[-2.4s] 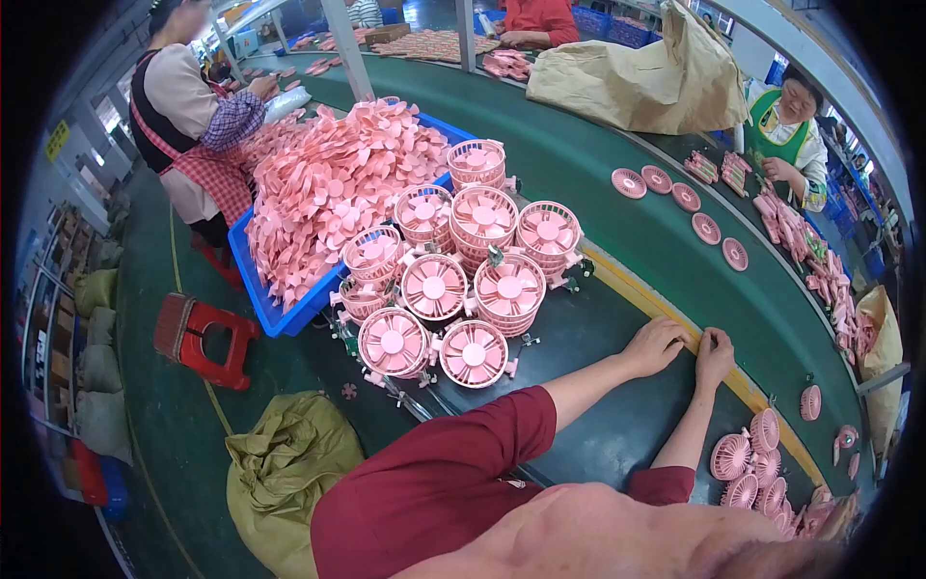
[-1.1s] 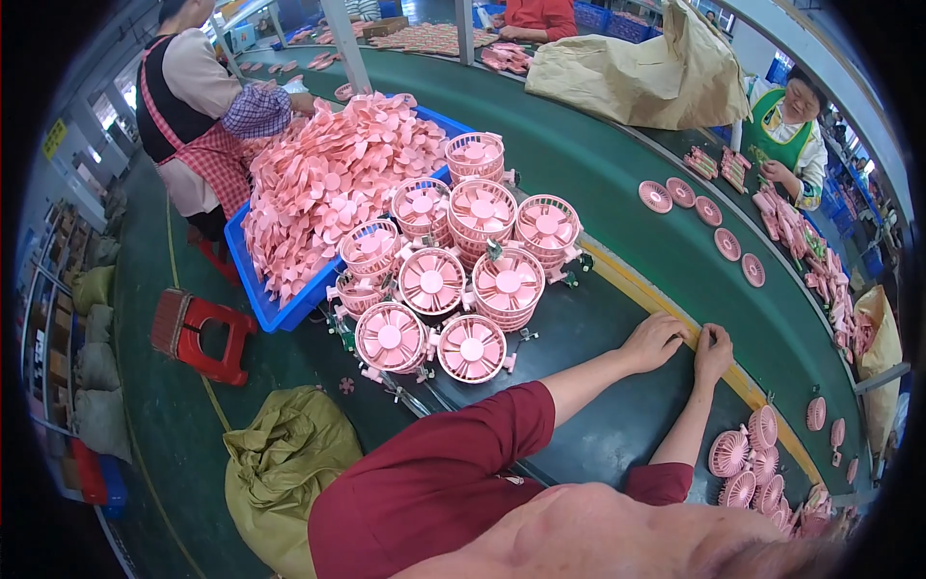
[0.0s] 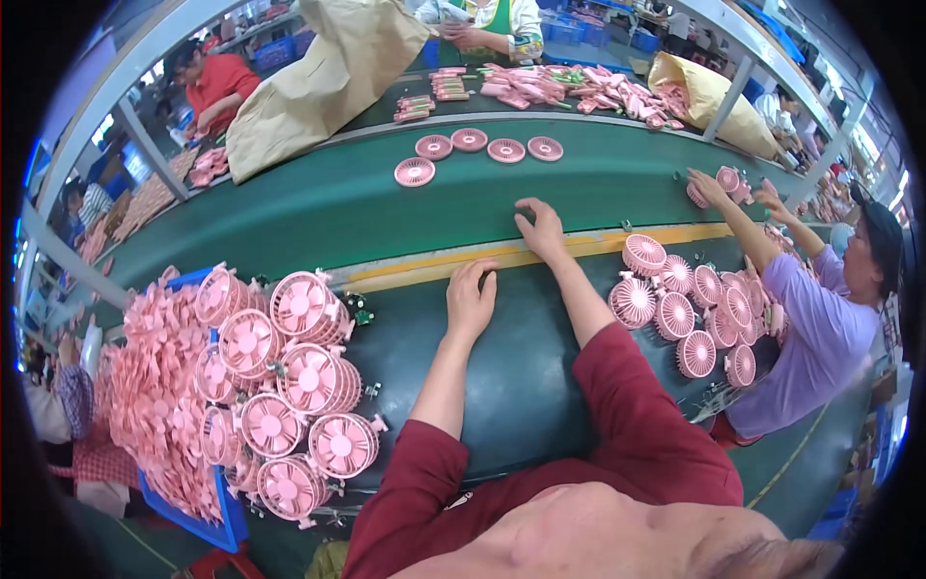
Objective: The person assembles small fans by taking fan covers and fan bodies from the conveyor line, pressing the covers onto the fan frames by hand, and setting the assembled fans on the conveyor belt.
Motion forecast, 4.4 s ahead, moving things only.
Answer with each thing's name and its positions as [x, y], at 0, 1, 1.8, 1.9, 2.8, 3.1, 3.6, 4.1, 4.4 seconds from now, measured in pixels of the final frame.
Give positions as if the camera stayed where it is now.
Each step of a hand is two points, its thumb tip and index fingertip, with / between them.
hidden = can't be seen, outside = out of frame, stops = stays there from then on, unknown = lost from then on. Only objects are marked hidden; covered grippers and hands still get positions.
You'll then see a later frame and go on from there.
pink fan cover: [546, 148] [519, 148] [454, 132] [450, 133] [435, 226] [444, 297] [430, 301] [436, 323] [414, 346]
pink fan cover: [505, 151] [505, 147] [451, 133] [447, 133] [425, 236] [439, 318] [436, 385] stops
pink fan cover: [469, 139] [469, 139] [450, 134] [446, 135] [431, 235] [443, 259] [474, 318] stops
pink fan cover: [434, 146] [434, 146] [450, 136] [446, 136] [434, 237] [449, 259] [485, 311] stops
pink fan cover: [414, 172] [414, 172] [414, 172] [414, 172] [438, 239] [495, 308] stops
pink fan body with blades: [217, 373] [217, 373] [217, 373] [217, 373] [217, 373] [217, 373] [213, 373] [416, 309] [403, 339]
left hand: [491, 276]/[492, 267] [483, 288]/[485, 280] [496, 287]/[496, 280] [494, 288]/[493, 282] [492, 276]/[495, 267] [322, 293]/[304, 266] [215, 333]/[207, 337] [379, 297]/[383, 279] [358, 311]/[383, 286]
right hand: [517, 217]/[519, 203] [496, 160]/[507, 144] [452, 152]/[455, 124] [449, 150]/[455, 125] [447, 247]/[436, 208] [462, 311]/[444, 275] [439, 286]/[437, 275] [436, 294]/[424, 256] [410, 335]/[386, 300]

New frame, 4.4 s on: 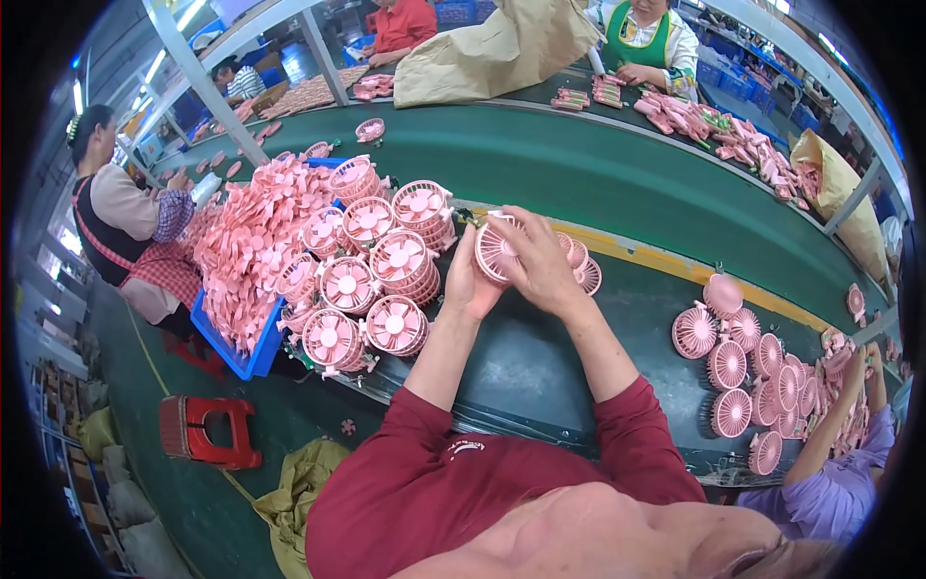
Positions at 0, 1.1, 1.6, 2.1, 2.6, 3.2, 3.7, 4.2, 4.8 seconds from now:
pink fan cover: [499, 249] [616, 220] [666, 193] stops
pink fan cover: [560, 246] [560, 246] [518, 251] [517, 258] [569, 226] [553, 222] [512, 230] [507, 239] [532, 231]
pink fan body with blades: [493, 252] [615, 224] [664, 198] stops
pink fan body with blades: [368, 220] [368, 220] [368, 220] [367, 217] [379, 199] [510, 230] [490, 239] [494, 244] [524, 232]
left hand: [467, 226]/[495, 216] [450, 243]/[437, 209] [359, 224]/[352, 216] [346, 216]/[339, 207] [353, 181]/[351, 177] [473, 222]/[480, 203] [478, 231]/[477, 201] [479, 231]/[486, 216] [530, 232]/[520, 205]
right hand: [501, 260]/[493, 222] [608, 217]/[629, 198] [536, 275]/[535, 242] [529, 265]/[532, 253] [519, 229]/[518, 212] [533, 216]/[525, 199] [509, 227]/[511, 207] [501, 254]/[507, 218] [540, 222]/[509, 220]

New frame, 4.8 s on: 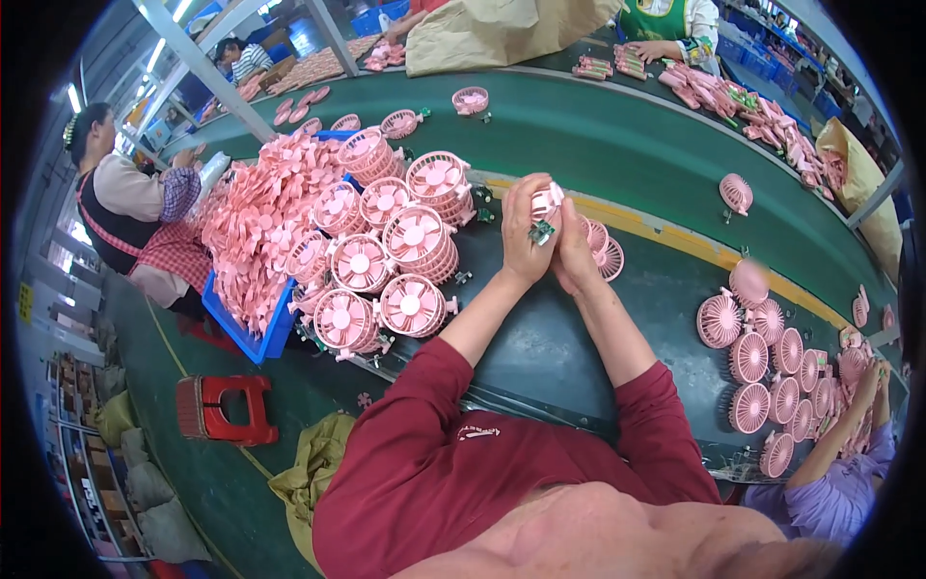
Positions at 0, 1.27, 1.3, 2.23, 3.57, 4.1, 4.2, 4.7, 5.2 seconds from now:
pink fan cover: [554, 207] [743, 194] stops
pink fan cover: [582, 232] [556, 237] [557, 238] [575, 232] [706, 183] [742, 181] stops
pink fan cover: [593, 240] [593, 240] [593, 240] [593, 240] [593, 240] [554, 225] [585, 219] [595, 195] [607, 184]
pink fan body with blades: [546, 207] [742, 196] stops
pink fan body with blades: [437, 177] [440, 177] [438, 178] [541, 228] [701, 184] [740, 182] stops
pink fan body with blades: [470, 100] [470, 100] [470, 100] [470, 100] [470, 100] [560, 97] [588, 107] [596, 124] [584, 136]
left hand: [553, 210]/[542, 180] [434, 163]/[435, 148] [434, 162]/[433, 150] [484, 193]/[517, 185] [564, 161]/[556, 137] [544, 121]/[534, 109] [598, 138]/[582, 131] [605, 152]/[624, 138] [597, 143]/[599, 133]
right hand: [563, 198]/[530, 194] [547, 259]/[544, 225] [548, 258]/[544, 227] [521, 226]/[523, 183] [637, 190]/[667, 173] [540, 252]/[538, 221] [578, 243]/[577, 215] [599, 201]/[598, 187] [611, 187]/[611, 173]

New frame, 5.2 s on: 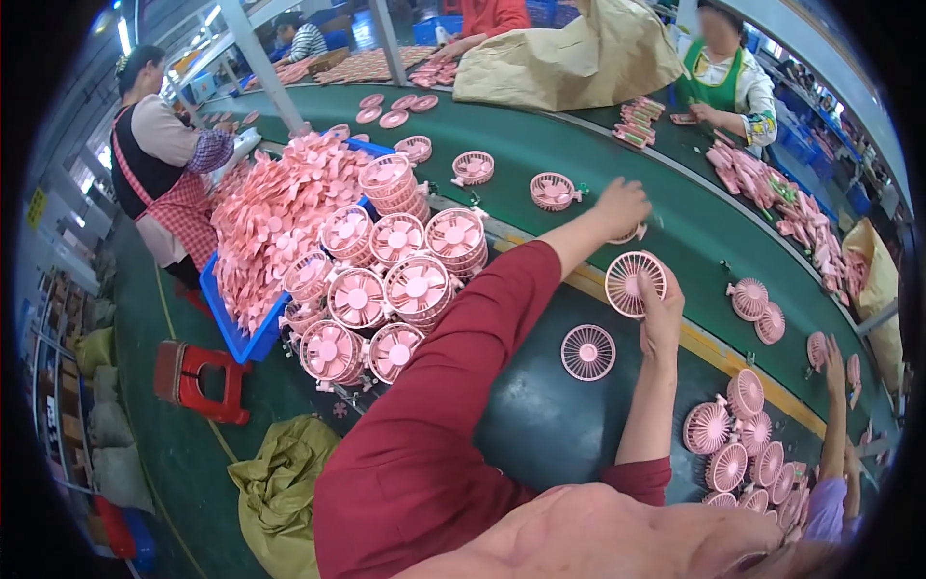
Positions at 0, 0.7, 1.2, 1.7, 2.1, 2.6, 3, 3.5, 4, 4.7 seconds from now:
pink fan cover: [635, 284] [618, 295] [626, 265] [663, 281] [744, 294] stops
pink fan cover: [587, 352] [587, 352] [587, 352] [587, 352] [588, 352] [624, 288] [624, 281] [622, 265] [628, 284] [714, 300]
pink fan body with blades: [625, 226] [612, 289] [621, 261] [655, 278] [742, 296] stops
pink fan body with blades: [551, 191] [551, 191] [551, 191] [551, 191] [617, 222] [611, 233] [612, 282] [600, 266] [612, 285] [709, 302]
left hand: [635, 219]/[638, 209] [609, 242]/[629, 252] [628, 255]/[631, 242] [647, 269]/[643, 238] [613, 211]/[608, 191] [590, 213]/[587, 212] [604, 239]/[635, 256] [622, 249]/[624, 246] [628, 265]/[628, 256] [636, 296]/[635, 272]
right hand: [638, 274]/[641, 258] [625, 278]/[635, 251] [631, 268]/[633, 241] [676, 266]/[670, 256] [564, 363]/[575, 311] [628, 287]/[635, 273] [606, 290]/[630, 277] [622, 277]/[636, 245] [646, 272]/[644, 254] [659, 293]/[662, 284]

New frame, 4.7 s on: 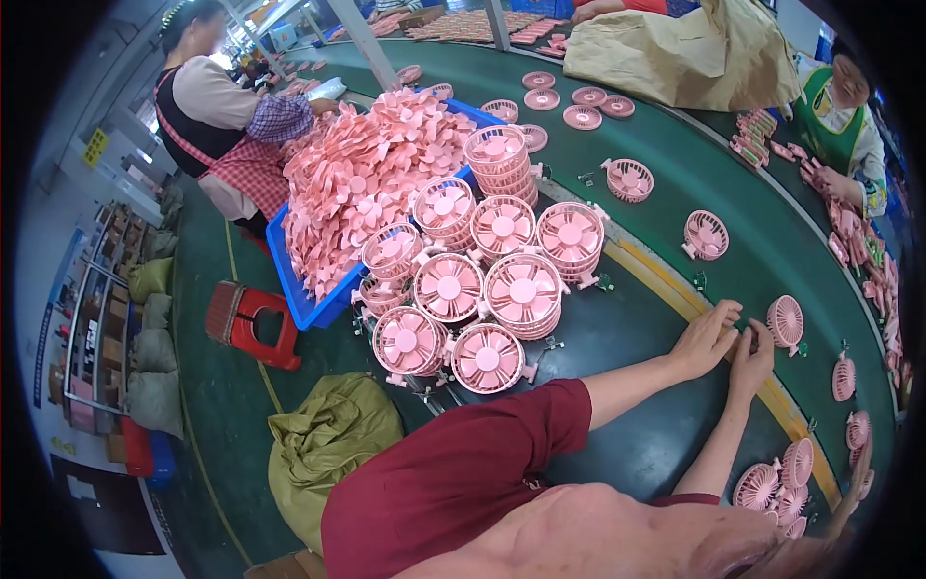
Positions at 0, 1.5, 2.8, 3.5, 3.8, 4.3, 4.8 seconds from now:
pink fan body with blades: [705, 234] [705, 234] [750, 270] [713, 225] [710, 231] [677, 200] [496, 209]
pink fan body with blades: [628, 179] [628, 179] [628, 179] [692, 232] [696, 237] [662, 211] [493, 219]
left hand: [728, 333]/[732, 306] [726, 334]/[731, 321] [724, 345]/[728, 349] [731, 344]/[732, 347] [724, 342]/[725, 346] [722, 343]/[722, 347] [745, 358]/[741, 351]
right hand: [746, 331]/[751, 321] [740, 332]/[741, 327] [750, 272]/[776, 257] [705, 243]/[730, 216] [703, 249]/[722, 216] [678, 215]/[697, 191] [519, 240]/[514, 193]

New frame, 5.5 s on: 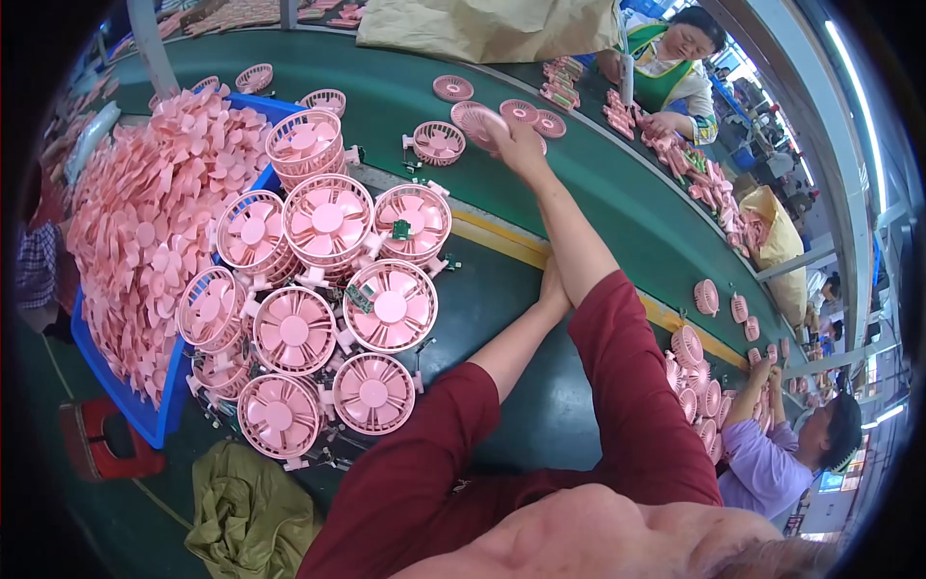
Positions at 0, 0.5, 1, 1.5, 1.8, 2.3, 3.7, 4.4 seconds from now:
pink fan body with blades: [437, 142] [437, 142] [493, 158] [623, 178] [617, 247] [631, 241] [694, 234] [694, 234]
pink fan cover: [485, 127] [428, 161] [457, 156] [574, 167] [572, 233] [584, 229] [695, 234] [695, 234]
pink fan cover: [548, 123] [548, 123] [548, 123] [548, 123] [548, 123] [548, 123] [589, 161] [581, 187]
pink fan cover: [519, 111] [519, 111] [519, 111] [519, 111] [519, 111] [519, 111] [519, 111] [579, 191]
left hand: [589, 260]/[578, 245] [556, 249]/[569, 240] [562, 256]/[571, 251] [546, 227]/[542, 217] [529, 211]/[539, 199] [539, 209]/[545, 203] [549, 243]/[549, 221] [552, 243]/[556, 228]
right hand: [479, 126]/[482, 126] [424, 169]/[428, 137] [432, 165]/[437, 135] [535, 171]/[557, 138] [548, 237]/[561, 202] [549, 231]/[558, 202] [581, 154]/[610, 146] [592, 178]/[589, 173]

